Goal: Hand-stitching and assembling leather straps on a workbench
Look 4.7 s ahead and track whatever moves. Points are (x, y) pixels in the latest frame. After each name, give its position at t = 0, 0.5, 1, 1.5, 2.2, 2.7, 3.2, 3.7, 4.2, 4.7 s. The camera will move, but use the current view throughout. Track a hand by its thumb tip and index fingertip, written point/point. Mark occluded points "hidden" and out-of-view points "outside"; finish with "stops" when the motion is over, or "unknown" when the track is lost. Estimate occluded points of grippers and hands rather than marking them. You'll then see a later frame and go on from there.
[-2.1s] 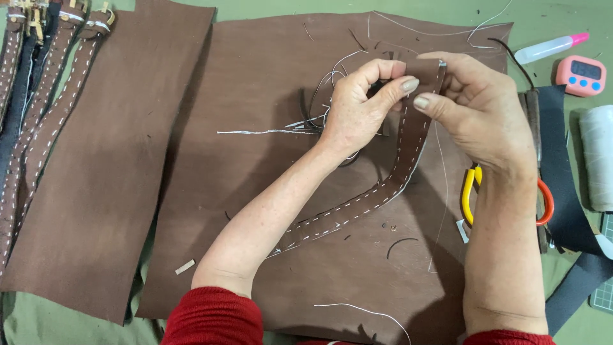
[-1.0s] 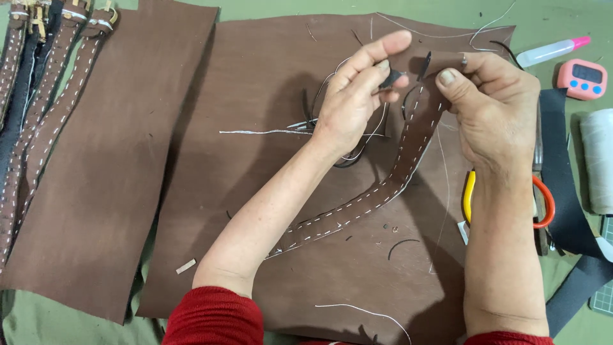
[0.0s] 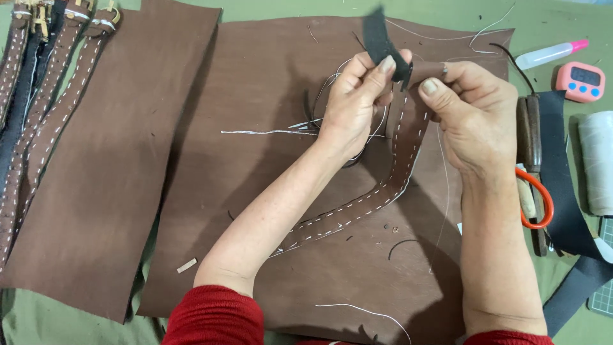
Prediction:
small rectangular leather piece: (382, 43) (379, 55) (384, 53) (418, 70) (415, 72) (404, 68) (395, 72) (397, 72) stops
left hand: (391, 62)/(392, 64) (395, 68)/(389, 62) (403, 71)/(400, 63) (407, 91)/(419, 58) (406, 77)/(397, 62) (407, 78)/(385, 57) (399, 79)/(379, 54) stops
right hand: (422, 86)/(424, 71) (426, 84)/(434, 68) (423, 81)/(430, 66) (439, 70)/(450, 65) (417, 77)/(427, 70) (416, 78)/(423, 71) (410, 81)/(417, 74) (410, 81)/(412, 77) stops

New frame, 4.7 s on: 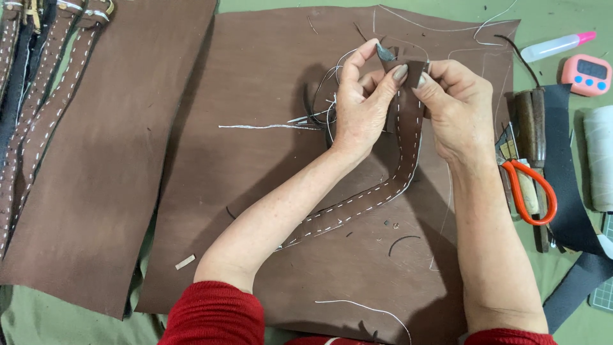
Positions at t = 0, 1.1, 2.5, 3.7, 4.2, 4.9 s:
left hand: (401, 71)/(377, 43) (403, 70)/(368, 34) (393, 65)/(379, 52) (403, 76)/(404, 58) (409, 76)/(409, 61) (412, 82)/(412, 63)
right hand: (413, 76)/(414, 72) (428, 66)/(440, 102) (420, 74)/(422, 64) (416, 73)/(414, 64) (433, 65)/(418, 75) (427, 68)/(418, 66)

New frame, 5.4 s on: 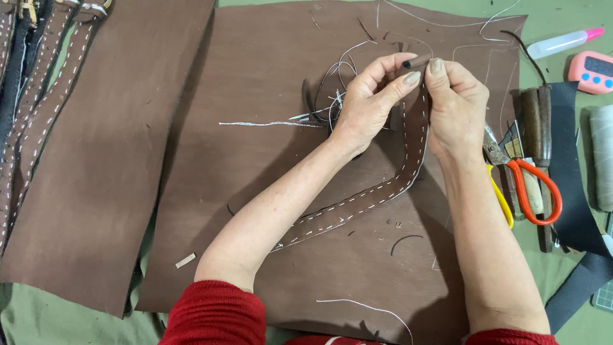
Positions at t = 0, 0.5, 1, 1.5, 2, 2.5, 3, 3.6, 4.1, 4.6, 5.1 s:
small rectangular leather piece: (416, 63) (416, 59) (409, 64) (402, 69) (385, 79) (387, 86) (416, 58) (397, 57) (413, 81) (408, 86) (408, 83)
left hand: (414, 78)/(415, 59) (415, 76)/(413, 41) (408, 59)/(408, 31) (385, 44)/(418, 35) (367, 45)/(379, 75) (373, 44)/(388, 80) (408, 70)/(419, 57) (399, 67)/(406, 57) (413, 80)/(415, 90) (407, 86)/(413, 93) (408, 85)/(410, 94)
right hand: (430, 63)/(418, 65) (421, 75)/(415, 67) (417, 77)/(415, 69) (403, 81)/(396, 69) (390, 89)/(386, 82) (387, 93)/(382, 80) (421, 71)/(416, 67) (443, 57)/(441, 70) (428, 68)/(423, 59) (426, 76)/(415, 67) (424, 76)/(415, 71)

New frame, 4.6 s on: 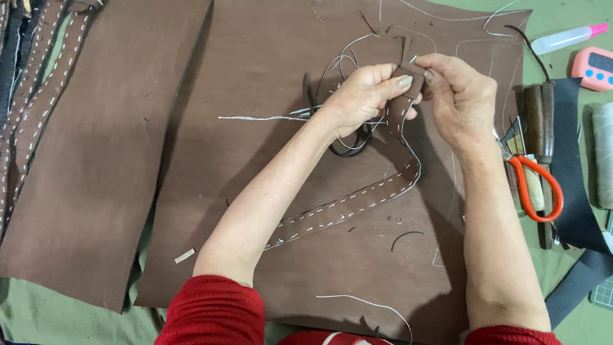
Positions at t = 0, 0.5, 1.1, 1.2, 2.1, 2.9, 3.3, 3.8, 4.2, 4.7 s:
small rectangular leather piece: (411, 80) (411, 78) (397, 53) (395, 52) (407, 58) (405, 57) (410, 60) (409, 65) stops
left hand: (411, 80)/(416, 88) (411, 79)/(413, 88) (398, 61)/(403, 54) (396, 59)/(401, 58) (407, 66)/(401, 62) (405, 70)/(397, 51) (406, 71)/(398, 64) (407, 71)/(397, 63) (405, 73)/(396, 66) (407, 76)/(402, 68)
right hand: (430, 70)/(418, 60) (427, 70)/(419, 65) (433, 56)/(420, 61) (418, 65)/(413, 59) (410, 73)/(413, 67) (413, 74)/(412, 65) (415, 72)/(424, 50) (431, 64)/(429, 82) (423, 68)/(428, 69) (412, 71)/(409, 71)

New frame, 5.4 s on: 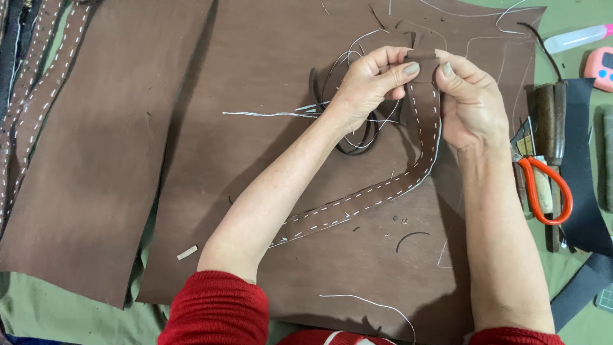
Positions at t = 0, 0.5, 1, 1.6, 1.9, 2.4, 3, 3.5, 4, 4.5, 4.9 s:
small rectangular leather piece: (421, 60) (420, 62) (419, 61) (419, 66) (419, 64) (415, 56) (393, 57) (379, 49) (354, 47) stops
left hand: (415, 66)/(416, 58) (415, 69)/(413, 63) (415, 66)/(416, 59) (400, 54)/(401, 46) (412, 78)/(407, 48) (407, 74)/(409, 50) (399, 65)/(408, 48) (382, 44)/(370, 27) (401, 65)/(410, 52) (404, 61)/(404, 55) (416, 68)/(418, 61)
right hand: (440, 68)/(436, 53) (433, 67)/(443, 58) (415, 75)/(414, 69) (419, 76)/(414, 80) (422, 72)/(417, 79) (414, 82)/(410, 70) (413, 80)/(419, 55) (417, 77)/(420, 73) (408, 85)/(404, 73) (409, 83)/(411, 66) (410, 83)/(412, 72)

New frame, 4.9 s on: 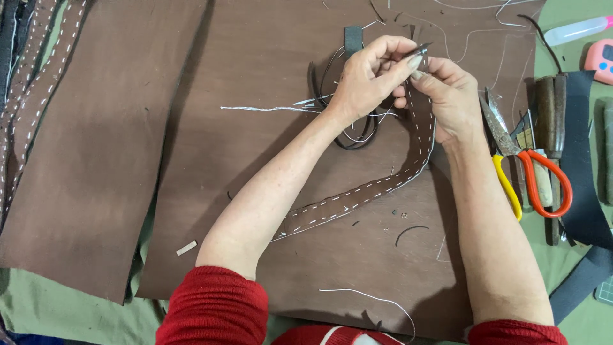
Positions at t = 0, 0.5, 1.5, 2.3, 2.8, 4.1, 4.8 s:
brown leather strap with white stitching: (410, 171) (409, 171) (406, 171) (387, 170) (388, 170) (390, 171) (384, 167)
left hand: (415, 61)/(417, 54) (412, 67)/(405, 60) (405, 66)/(400, 61) (394, 97)/(389, 81) (393, 79)/(386, 77) (391, 61)/(380, 64) (407, 128)/(396, 113)
right hand: (409, 76)/(412, 65) (407, 83)/(405, 64) (404, 83)/(402, 70) (436, 69)/(437, 64) (431, 69)/(434, 65) (431, 71)/(432, 65) (438, 69)/(433, 60)

